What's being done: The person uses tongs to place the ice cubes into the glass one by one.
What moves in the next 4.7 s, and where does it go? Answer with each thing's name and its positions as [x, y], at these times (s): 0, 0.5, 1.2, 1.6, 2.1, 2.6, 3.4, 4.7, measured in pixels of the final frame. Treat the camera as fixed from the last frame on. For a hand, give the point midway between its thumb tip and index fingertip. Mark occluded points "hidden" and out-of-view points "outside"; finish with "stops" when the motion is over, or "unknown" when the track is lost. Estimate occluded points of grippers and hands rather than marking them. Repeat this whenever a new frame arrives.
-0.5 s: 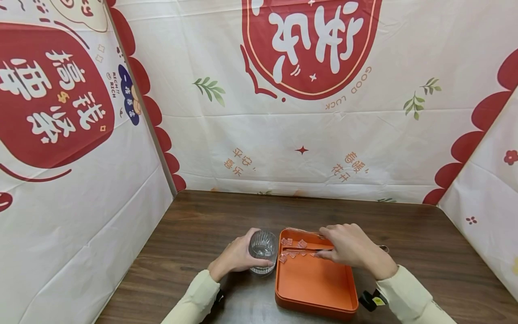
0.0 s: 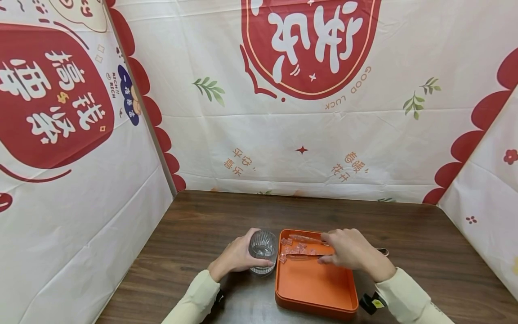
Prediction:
metal tongs: [324, 249] [318, 257] [314, 260] [314, 261] [314, 261] [315, 260] [320, 254] [319, 245]
clear ice cube: [282, 259] [282, 259] [282, 259] [282, 259] [282, 263] [282, 262] [285, 253] [283, 244]
right hand: [328, 254] [324, 263] [319, 266] [320, 268] [320, 267] [323, 267] [328, 261] [326, 253]

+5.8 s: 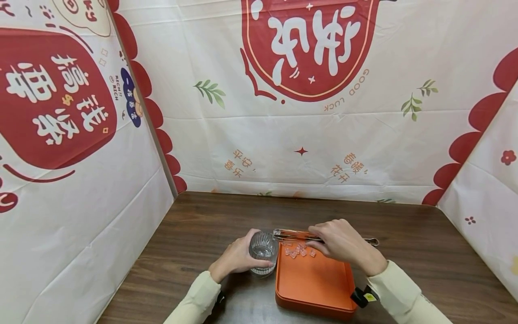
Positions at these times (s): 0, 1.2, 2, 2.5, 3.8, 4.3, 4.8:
metal tongs: [312, 237] [302, 233] [302, 235] [304, 236] [315, 238] [324, 241] [324, 248]
clear ice cube: [276, 234] [266, 231] hidden hidden hidden hidden hidden
right hand: [321, 243] [310, 239] [307, 240] [307, 241] [318, 242] [327, 244] [326, 252]

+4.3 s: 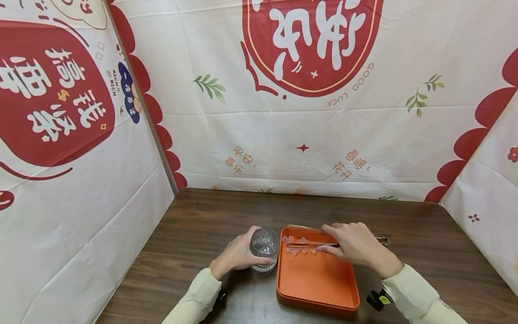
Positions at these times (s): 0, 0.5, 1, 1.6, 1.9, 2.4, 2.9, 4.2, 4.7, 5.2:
metal tongs: [325, 238] [325, 246] [324, 252] [323, 253] [323, 253] [323, 252] [324, 251] [328, 246] [329, 239] [331, 236]
clear ice cube: [295, 253] [295, 253] [295, 253] [295, 253] [293, 252] [292, 251] [292, 250] [294, 242] [293, 233] [293, 229]
right hand: [328, 242] [328, 250] [328, 256] [329, 257] [330, 257] [330, 257] [331, 257] [335, 252] [337, 246] [338, 242]

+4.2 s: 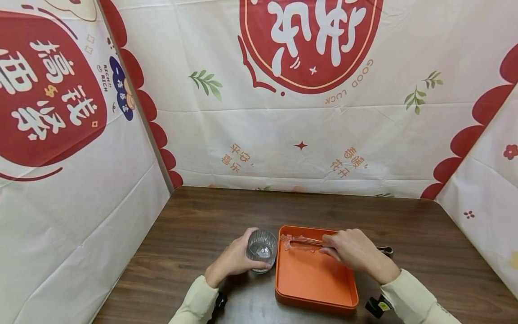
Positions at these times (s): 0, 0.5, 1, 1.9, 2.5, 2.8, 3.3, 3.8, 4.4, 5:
metal tongs: [327, 245] [328, 238] [330, 235] [320, 231] [309, 231] [305, 231] [300, 233] [299, 234] [302, 235] [310, 235]
clear ice cube: [292, 241] [292, 232] [292, 228] [279, 225] [269, 226] [264, 228] [260, 231] [260, 232] hidden hidden
right hand: [334, 251] [336, 244] [337, 240] [328, 236] [318, 237] [314, 238] [309, 240] [308, 241] [309, 242] [315, 240]

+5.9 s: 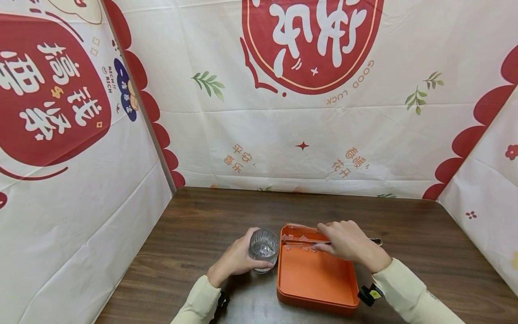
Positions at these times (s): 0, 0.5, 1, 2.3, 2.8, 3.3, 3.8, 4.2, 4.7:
metal tongs: [321, 237] [319, 242] [317, 246] [317, 248] [317, 245] [317, 244] [318, 241] [320, 238] [321, 235]
clear ice cube: [289, 248] [289, 248] [289, 248] [288, 247] [287, 244] [286, 242] [286, 239] [287, 237] [286, 234]
right hand: [326, 243] [325, 247] [324, 250] [323, 255] [323, 253] [323, 251] [325, 248] [327, 246] [329, 243]

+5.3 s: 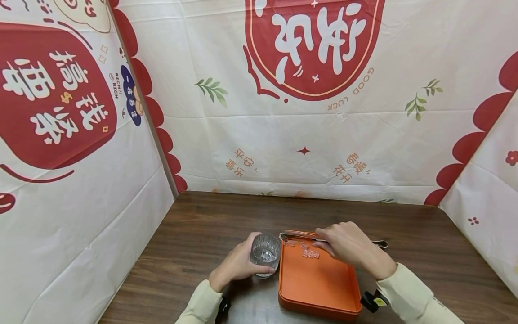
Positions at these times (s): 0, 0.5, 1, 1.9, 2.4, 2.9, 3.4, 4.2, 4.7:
metal tongs: [319, 238] [314, 238] [312, 237] [310, 238] [314, 237] [324, 238] [330, 241] [333, 247] [331, 253]
clear ice cube: [283, 237] [276, 236] [273, 236] hidden hidden hidden hidden hidden hidden
right hand: [327, 245] [322, 244] [319, 244] [317, 244] [317, 243] [328, 244] [334, 246] [338, 253] [334, 259]

